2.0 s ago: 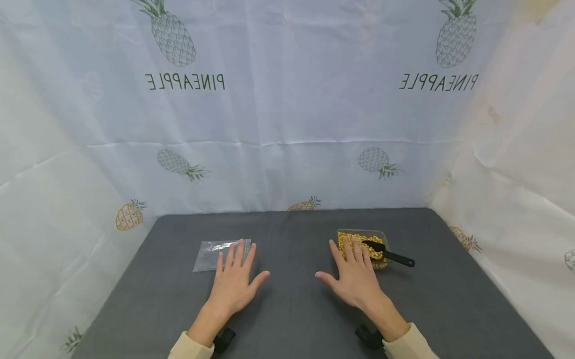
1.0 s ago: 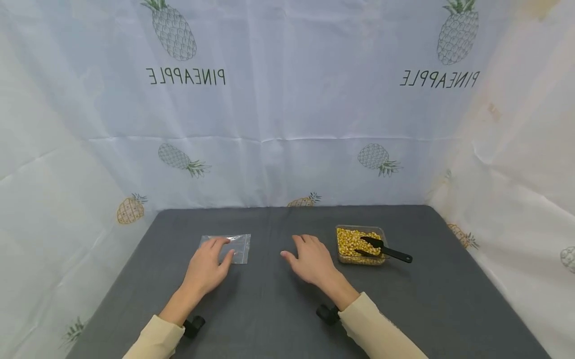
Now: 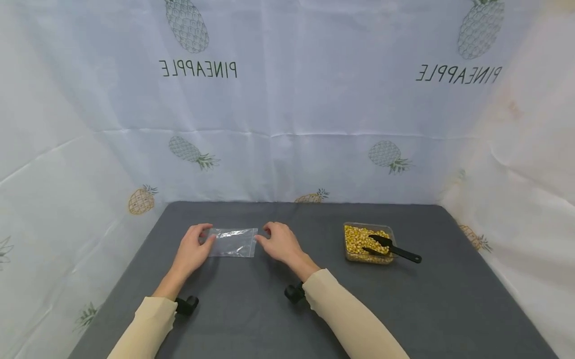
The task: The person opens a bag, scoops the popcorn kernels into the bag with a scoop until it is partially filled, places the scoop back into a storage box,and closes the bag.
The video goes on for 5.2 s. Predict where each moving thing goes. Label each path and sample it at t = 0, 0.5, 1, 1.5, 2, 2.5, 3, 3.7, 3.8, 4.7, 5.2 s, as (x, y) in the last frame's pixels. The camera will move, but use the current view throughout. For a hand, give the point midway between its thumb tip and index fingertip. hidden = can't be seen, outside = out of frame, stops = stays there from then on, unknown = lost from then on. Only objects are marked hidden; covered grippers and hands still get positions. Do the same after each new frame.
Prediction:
clear plastic zip bag: (232, 242) (230, 243) (233, 243) (233, 244) (234, 246) (239, 246) (248, 243) (258, 240) (261, 240) (280, 240) (289, 235)
left hand: (210, 233) (208, 235) (207, 242) (208, 246) (210, 247) (214, 247) (225, 244) (236, 241) (238, 241) (255, 241) (264, 237)
right hand: (258, 235) (252, 238) (251, 246) (252, 250) (261, 250) (261, 248) (270, 245) (280, 241) (282, 241) (305, 242) (315, 237)

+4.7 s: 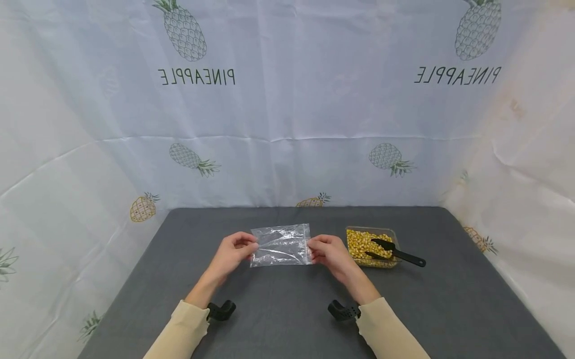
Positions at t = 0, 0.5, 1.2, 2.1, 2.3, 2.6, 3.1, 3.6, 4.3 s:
clear plastic zip bag: (281, 245) (290, 241) (300, 237) (317, 236) (316, 238) (317, 240) (321, 245) (321, 247) (318, 249)
left hand: (256, 246) (265, 242) (275, 237) (312, 234) (312, 231) (313, 232) (319, 238) (318, 239) (319, 245)
right hand: (306, 247) (317, 242) (324, 237) (327, 236) (324, 238) (320, 242) (317, 245) (317, 245) (322, 248)

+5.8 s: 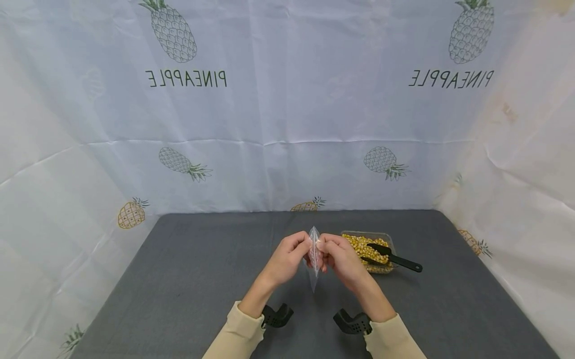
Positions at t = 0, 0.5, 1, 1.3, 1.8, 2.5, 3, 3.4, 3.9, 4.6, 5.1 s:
left hand: (312, 251) (312, 251) (311, 249) (309, 249) (299, 250) (311, 252) (321, 245) (328, 248) (323, 248) (324, 252) (327, 256)
right hand: (320, 252) (321, 253) (327, 250) (327, 251) (332, 251) (332, 252) (331, 248) (323, 252) (326, 253) (329, 255) (328, 258)

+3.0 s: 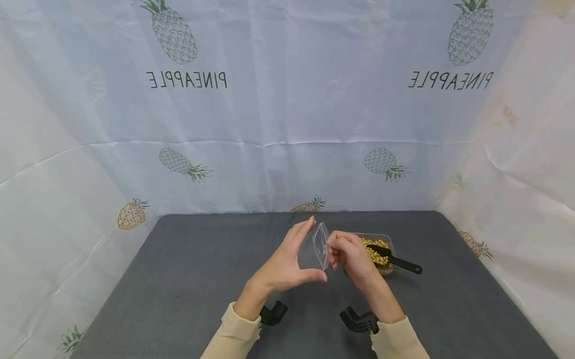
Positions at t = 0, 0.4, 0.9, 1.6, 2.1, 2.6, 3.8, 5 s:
clear plastic zip bag: (319, 250) (313, 252) (311, 253) (310, 252) (312, 254) (312, 255) (307, 258) (305, 263)
left hand: (321, 246) (328, 249) (323, 249) (324, 252) (327, 257) (325, 256) (320, 261) (318, 268)
right hand: (331, 249) (323, 253) (325, 254) (329, 255) (328, 259) (326, 259) (334, 263) (362, 261)

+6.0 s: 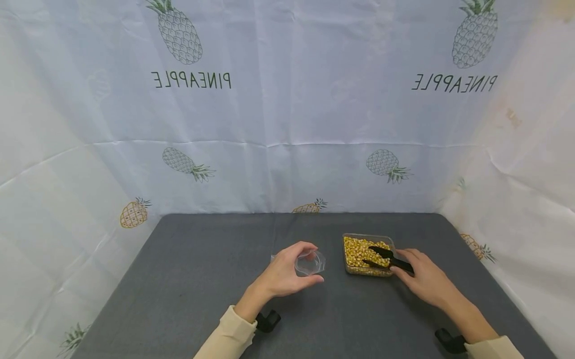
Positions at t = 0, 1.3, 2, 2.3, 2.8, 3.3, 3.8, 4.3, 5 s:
black plastic scoop: (389, 259) (394, 258) (395, 256) (394, 256) (389, 252) (383, 252) (371, 249) (360, 254) (348, 267)
right hand: (395, 264) (403, 263) (406, 261) (406, 261) (401, 258) (395, 257) (385, 254) (374, 259) (360, 268)

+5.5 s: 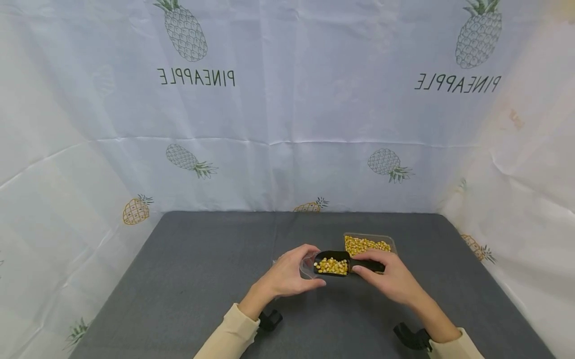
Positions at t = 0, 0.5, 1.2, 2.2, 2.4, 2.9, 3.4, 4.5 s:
black plastic scoop: (343, 264) (341, 265) (337, 261) (339, 258) (341, 257) (354, 255) (367, 255) (395, 255)
right hand: (353, 267) (351, 268) (345, 265) (347, 262) (350, 259) (366, 258) (381, 257) (407, 259)

